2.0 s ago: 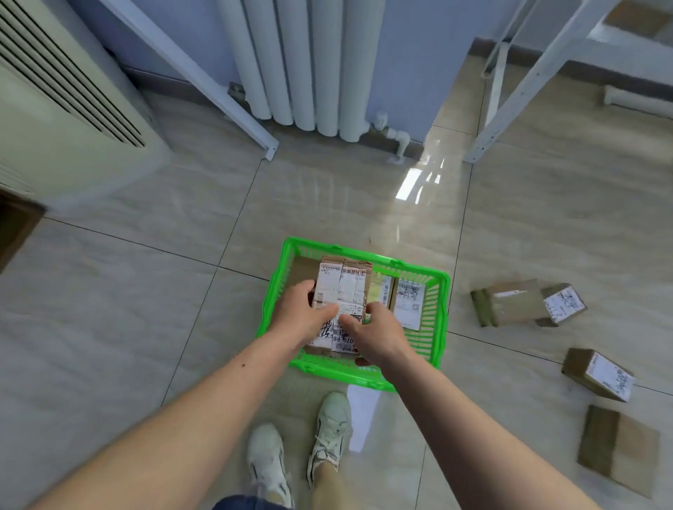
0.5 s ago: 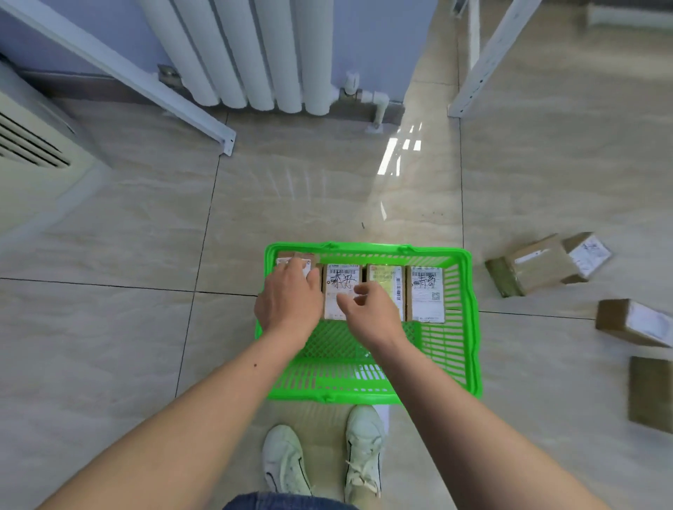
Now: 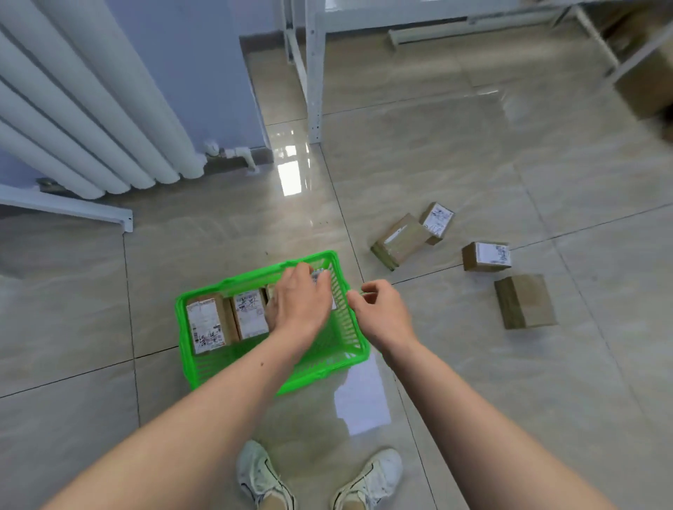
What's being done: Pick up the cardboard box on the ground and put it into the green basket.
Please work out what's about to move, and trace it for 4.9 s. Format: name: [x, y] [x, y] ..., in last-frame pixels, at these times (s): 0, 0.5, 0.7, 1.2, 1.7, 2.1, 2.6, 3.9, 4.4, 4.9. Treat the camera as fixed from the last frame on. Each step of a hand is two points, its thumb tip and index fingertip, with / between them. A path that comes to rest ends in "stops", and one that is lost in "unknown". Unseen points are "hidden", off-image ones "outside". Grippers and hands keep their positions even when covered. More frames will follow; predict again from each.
flat cardboard box with white strip: [401, 241] [401, 241] [401, 241] [401, 241] [401, 240] [409, 236] [389, 243] [251, 360] [255, 362] [261, 356]
left hand: [324, 268]/[313, 272] [462, 235]/[436, 239] [466, 212]/[440, 216] [420, 235]/[400, 235] [404, 246]/[375, 235] [412, 243]/[379, 226] [393, 253]/[359, 254] [231, 374]/[216, 369] [239, 374]/[230, 371] [247, 369]/[239, 359]
right hand: [350, 289]/[360, 287] [491, 251]/[492, 251] [497, 220]/[504, 219] [446, 231]/[454, 225] [423, 235]/[427, 232] [430, 233]/[433, 234] [418, 233]/[422, 222] [258, 359]/[274, 346] [265, 360]/[280, 346] [276, 354]/[282, 342]

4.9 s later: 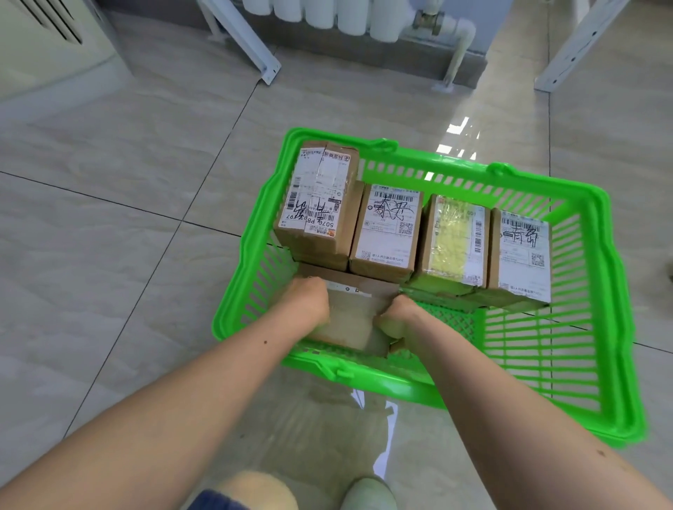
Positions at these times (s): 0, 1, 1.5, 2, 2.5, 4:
flat cardboard box with white strip: [348, 312] [318, 307] stops
left hand: [322, 315]/[315, 296] outside unknown
right hand: [373, 323]/[386, 313] outside unknown

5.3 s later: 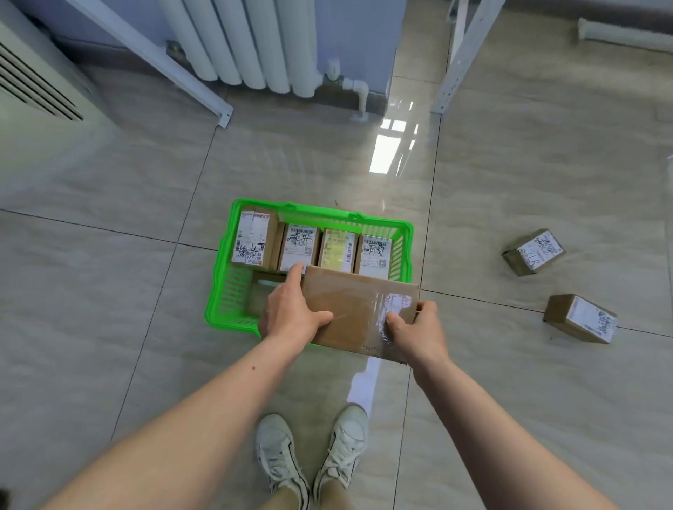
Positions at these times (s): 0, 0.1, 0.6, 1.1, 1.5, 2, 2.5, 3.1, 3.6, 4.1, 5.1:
flat plain taped cardboard box: [359, 313] [353, 312] [346, 308] [343, 309] [342, 307] [327, 301] stops
small box with handwritten numbers on label: [533, 252] [533, 252] [533, 252] [533, 252] [533, 252] [533, 252] [533, 252] [533, 252] [533, 252] [536, 254] [598, 220]
left hand: [332, 313]/[303, 265] [330, 313]/[303, 262] [330, 309]/[307, 274] [330, 310]/[311, 292] [329, 306]/[313, 290] [334, 307]/[318, 309] [465, 316]/[426, 316] outside/[614, 254] [615, 218]/[585, 216] [537, 242]/[519, 237] [613, 206]/[598, 194]
right hand: [390, 314]/[404, 307] [383, 310]/[396, 305] [371, 306]/[381, 309] [359, 313]/[378, 308] [363, 308]/[368, 306] [361, 310]/[374, 307] [521, 350]/[526, 344] outside [650, 228]/[651, 244] [549, 251]/[546, 255] [628, 206]/[625, 207]

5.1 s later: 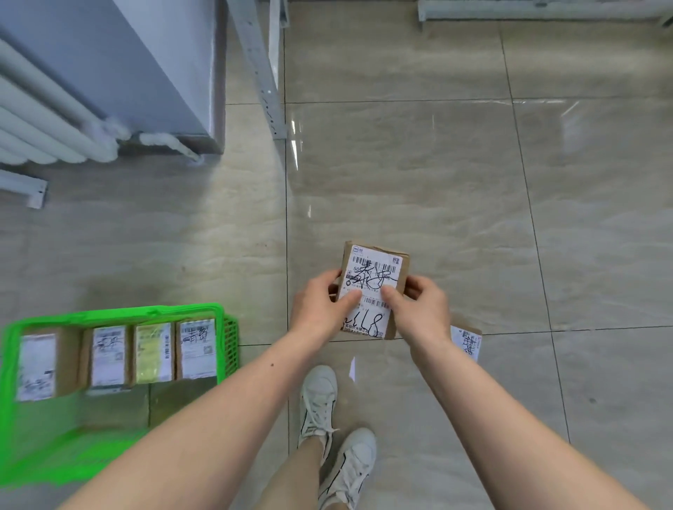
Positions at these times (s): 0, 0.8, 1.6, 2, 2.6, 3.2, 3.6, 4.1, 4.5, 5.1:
small box with handwritten numbers on label: [372, 291] [146, 464] [171, 431] [186, 416] [192, 412] [187, 403] stops
small box with red-logo white label: [464, 343] [464, 343] [464, 343] [464, 343] [464, 343] [464, 343] [464, 343] [464, 343] [464, 343] [449, 343]
left hand: [359, 290]/[354, 270] [110, 485]/[116, 452] [160, 439]/[141, 389] [173, 423]/[180, 403] [186, 414]/[184, 398] [149, 450]/[157, 431] [337, 464]/[318, 439] [500, 367]/[465, 342] [492, 332]/[475, 312] [461, 335]/[457, 315]
right hand: [378, 285]/[391, 276] [143, 480]/[167, 439] [179, 435]/[182, 417] [196, 419]/[203, 410] [201, 417]/[216, 390] [204, 493]/[238, 469] outside/[428, 498] [578, 423]/[605, 417] [518, 369]/[530, 379] [463, 345]/[457, 351]

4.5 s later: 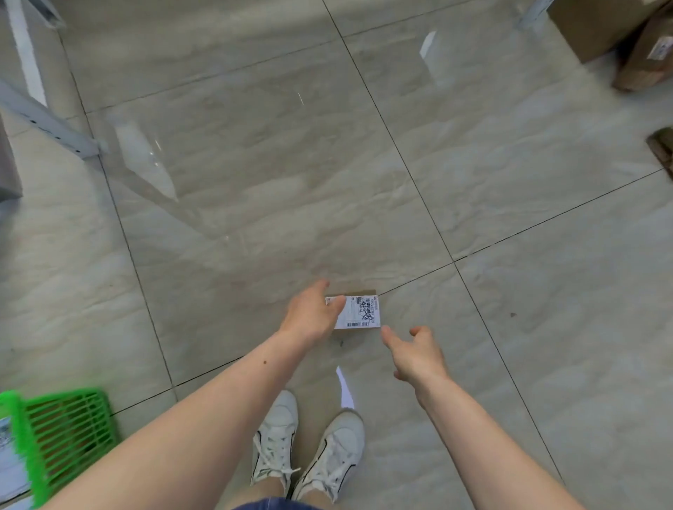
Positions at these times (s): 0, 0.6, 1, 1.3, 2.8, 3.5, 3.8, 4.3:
small box with red-logo white label: [353, 310] [353, 314] [364, 309] [363, 298] outside outside outside outside
left hand: [340, 294]/[325, 277] [357, 303]/[351, 283] [356, 294]/[358, 288] [348, 281]/[349, 285] outside outside outside outside
right hand: [382, 324]/[409, 328] [362, 313]/[360, 321] [380, 302]/[386, 305] [385, 277]/[410, 275] outside outside outside outside

